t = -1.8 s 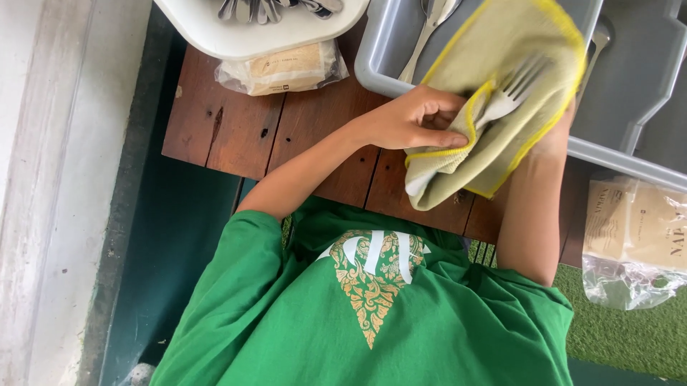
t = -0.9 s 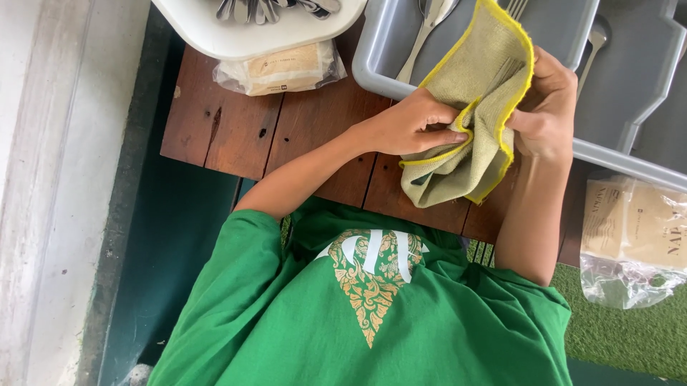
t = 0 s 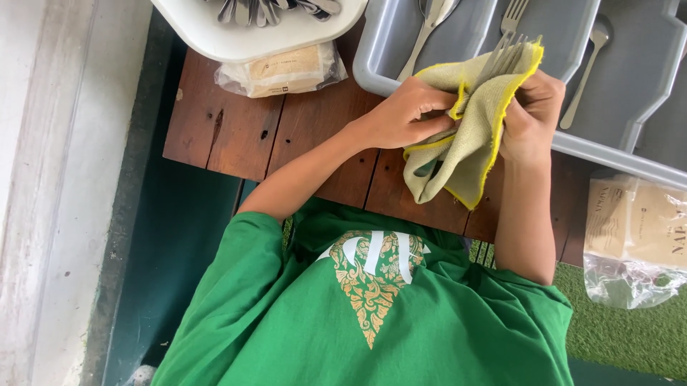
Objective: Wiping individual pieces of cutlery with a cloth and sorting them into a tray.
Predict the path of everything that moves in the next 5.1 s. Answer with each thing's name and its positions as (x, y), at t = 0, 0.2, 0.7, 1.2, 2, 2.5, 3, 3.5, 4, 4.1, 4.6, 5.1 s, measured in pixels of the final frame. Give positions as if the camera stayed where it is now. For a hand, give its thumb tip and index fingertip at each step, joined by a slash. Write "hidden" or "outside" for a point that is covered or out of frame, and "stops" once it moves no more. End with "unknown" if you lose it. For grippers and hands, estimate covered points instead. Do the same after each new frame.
metal fork: (478, 94) (495, 83) (499, 70) (540, 61) (519, 61) (497, 75) (482, 86) (470, 104) (450, 159) (446, 159) (460, 135) (473, 110)
left hand: (456, 119)/(452, 132) (468, 128)/(447, 137) (463, 117)/(439, 128) (468, 124)/(431, 131) (470, 136)/(465, 140) (467, 132)/(461, 137) (468, 132)/(453, 133) (470, 126)/(464, 127) (468, 138)/(450, 140) (466, 141)/(443, 140) (459, 139)/(439, 140) (462, 143)/(444, 145)
right hand: (497, 92)/(493, 105) (517, 80)/(521, 100) (484, 84)/(477, 82) (515, 82)/(512, 97) (514, 83)/(525, 101) (491, 86)/(492, 100) (488, 89)/(484, 94) (495, 82)/(498, 94) (480, 96)/(489, 71) (492, 81)/(492, 78) (487, 96)/(487, 81) (476, 113)/(482, 91)

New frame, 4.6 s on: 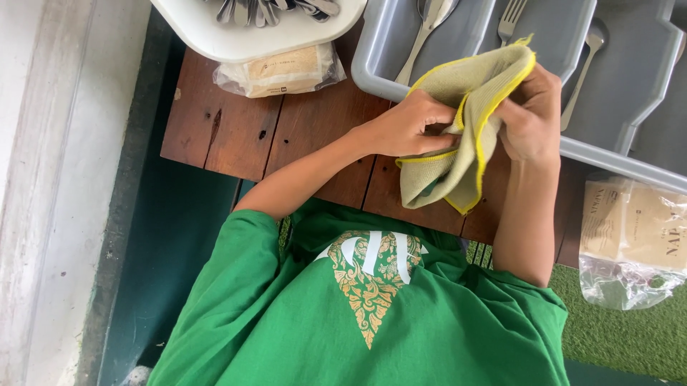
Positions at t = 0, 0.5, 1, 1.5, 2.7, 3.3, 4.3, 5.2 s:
beige cloth with yellow trim: (470, 127) (470, 123) (492, 113) (489, 125) (489, 127) (478, 118) (469, 126) (470, 130)
metal fork: (459, 137) (472, 112) (473, 126) (475, 119) (474, 121) hidden hidden hidden
left hand: (458, 141)/(438, 142) (461, 145)/(444, 147) (466, 141)/(442, 147) (472, 134)/(458, 143) (470, 133)/(452, 146) (466, 129)/(444, 135) (468, 118)/(456, 135) (465, 143)/(440, 144)
right hand: (487, 99)/(486, 84) (476, 115)/(481, 94) (526, 81)/(530, 82) (519, 87)/(535, 82) (515, 79)/(530, 83) (501, 83)/(511, 94) (500, 83)/(500, 81) (511, 65)/(506, 100)

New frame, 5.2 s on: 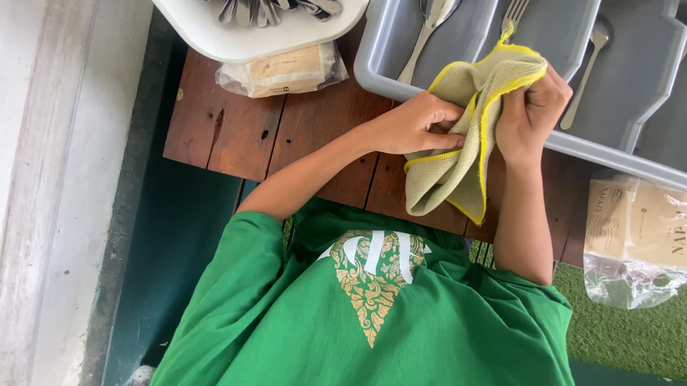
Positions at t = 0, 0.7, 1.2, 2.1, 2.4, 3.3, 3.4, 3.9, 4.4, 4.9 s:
beige cloth with yellow trim: (472, 129) (493, 118) (481, 119) (500, 121) (472, 129) (497, 126) (486, 131) (475, 130) (483, 122) (484, 125)
metal fork: hidden (481, 115) (508, 72) (532, 79) (492, 91) (514, 92) (508, 80) (506, 63) (528, 68) (517, 72)
left hand: (468, 142)/(442, 143) (469, 133)/(442, 138) (469, 129)/(456, 140) (475, 139)/(439, 142) (473, 129)/(462, 139) (469, 140)/(450, 152) (466, 133)/(463, 146) (471, 124)/(463, 138) (470, 134)/(454, 141) (471, 143)/(455, 148)
right hand: (514, 63)/(508, 99) (537, 67)/(528, 103) (526, 57)/(510, 80) (553, 53)/(547, 84) (506, 75)/(493, 85) (527, 76)/(530, 83) (500, 96)/(510, 101) (495, 89)/(493, 94) (514, 80)/(512, 93) (507, 80)/(508, 94)

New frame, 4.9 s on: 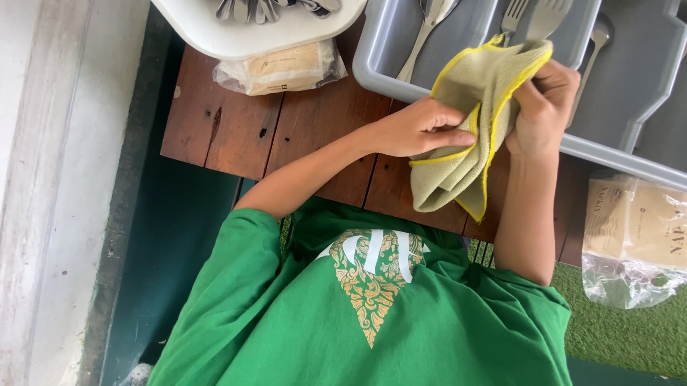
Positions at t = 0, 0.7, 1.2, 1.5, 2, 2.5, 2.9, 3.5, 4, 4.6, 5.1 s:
beige cloth with yellow trim: (483, 123) (476, 123) (480, 114) (481, 118) (486, 114) (499, 119) (476, 116) (479, 117) (500, 110) (497, 113) (507, 110)
metal fork: (517, 70) (479, 101) hidden hidden hidden (480, 124) (460, 150) (470, 130) (473, 118) (522, 85) (539, 87)
left hand: (471, 141)/(454, 147) (471, 142)/(455, 144) (466, 149)/(435, 144) (468, 150)/(440, 146) (459, 150)/(431, 146) (476, 157)/(440, 151) (473, 140)/(451, 145) (472, 144)/(442, 145) (471, 134)/(438, 136) (472, 138)/(435, 138) (465, 145)/(433, 143)
right hand: (506, 78)/(508, 92) (498, 88)/(492, 92) (514, 68)/(516, 87) (494, 92)/(507, 71) (532, 62)/(535, 87) (525, 77)/(535, 80) (487, 83)/(507, 69) (490, 88)/(512, 73) (535, 84)/(523, 93) (552, 55)/(548, 64) (593, 46)/(581, 68)

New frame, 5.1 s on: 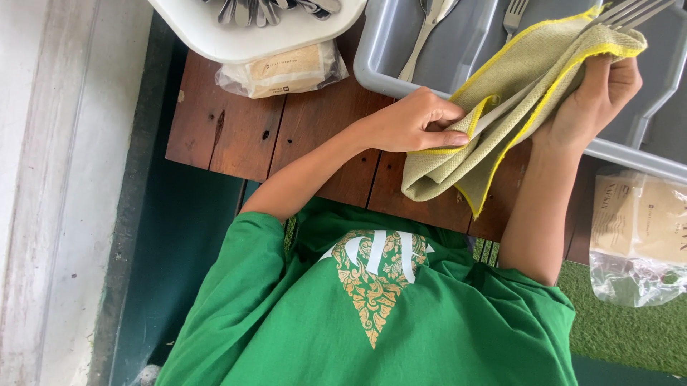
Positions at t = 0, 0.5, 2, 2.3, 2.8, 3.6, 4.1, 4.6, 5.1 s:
beige cloth with yellow trim: (510, 107) (463, 127) (501, 119) (530, 145) (403, 141) (350, 141) (357, 139) stops
metal fork: (542, 84) (482, 59) (489, 73) (503, 43) stops
left hand: (468, 144)/(435, 142) (472, 111)/(459, 121) (476, 134)/(441, 135) (475, 139)/(469, 145) (435, 87)/(430, 99) (350, 69)/(317, 70) (354, 70)/(315, 64) stops
right hand: (597, 41)/(585, 64) (482, 81)/(483, 97) (558, 68)/(562, 98) (582, 112)/(592, 111) (440, 113)/(448, 119) (335, 88)/(370, 104) outside outside outside

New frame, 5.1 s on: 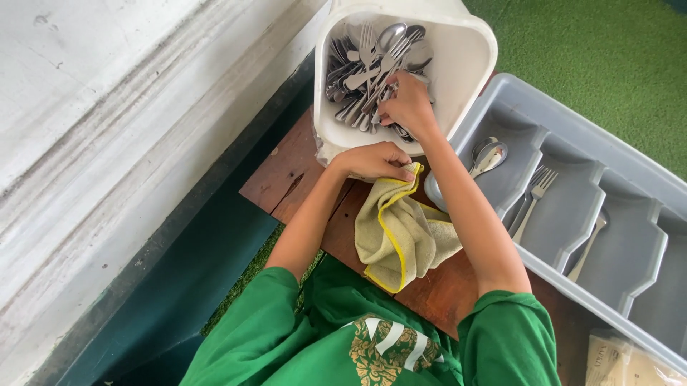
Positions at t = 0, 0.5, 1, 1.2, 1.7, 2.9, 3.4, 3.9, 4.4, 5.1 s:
beige cloth with yellow trim: (401, 231) (399, 226) (399, 226) (431, 243) (451, 261) (476, 262) (501, 262) (474, 274) (481, 274) (532, 259)
large metal spoon: hidden (404, 105) (501, 157) (539, 171) (574, 192) (545, 178) (538, 180) (567, 216) (568, 226) (601, 261)
left hand: (417, 177)/(388, 164) (400, 171)/(407, 178) (419, 178)/(428, 187) (486, 212)/(490, 219) (510, 253)/(507, 236) (512, 208)/(503, 218) (520, 222)/(524, 225) (510, 256)/(509, 258) (514, 276)/(522, 272) (512, 205)/(522, 201)
right hand: (381, 107)/(387, 86) (401, 140)/(400, 120) (468, 233)/(479, 201) (491, 231)/(507, 205) (528, 230)/(543, 216) (531, 309)/(548, 311) (559, 279)/(547, 268) (533, 234)/(536, 234) (552, 231)/(553, 248) (609, 245)/(592, 247)

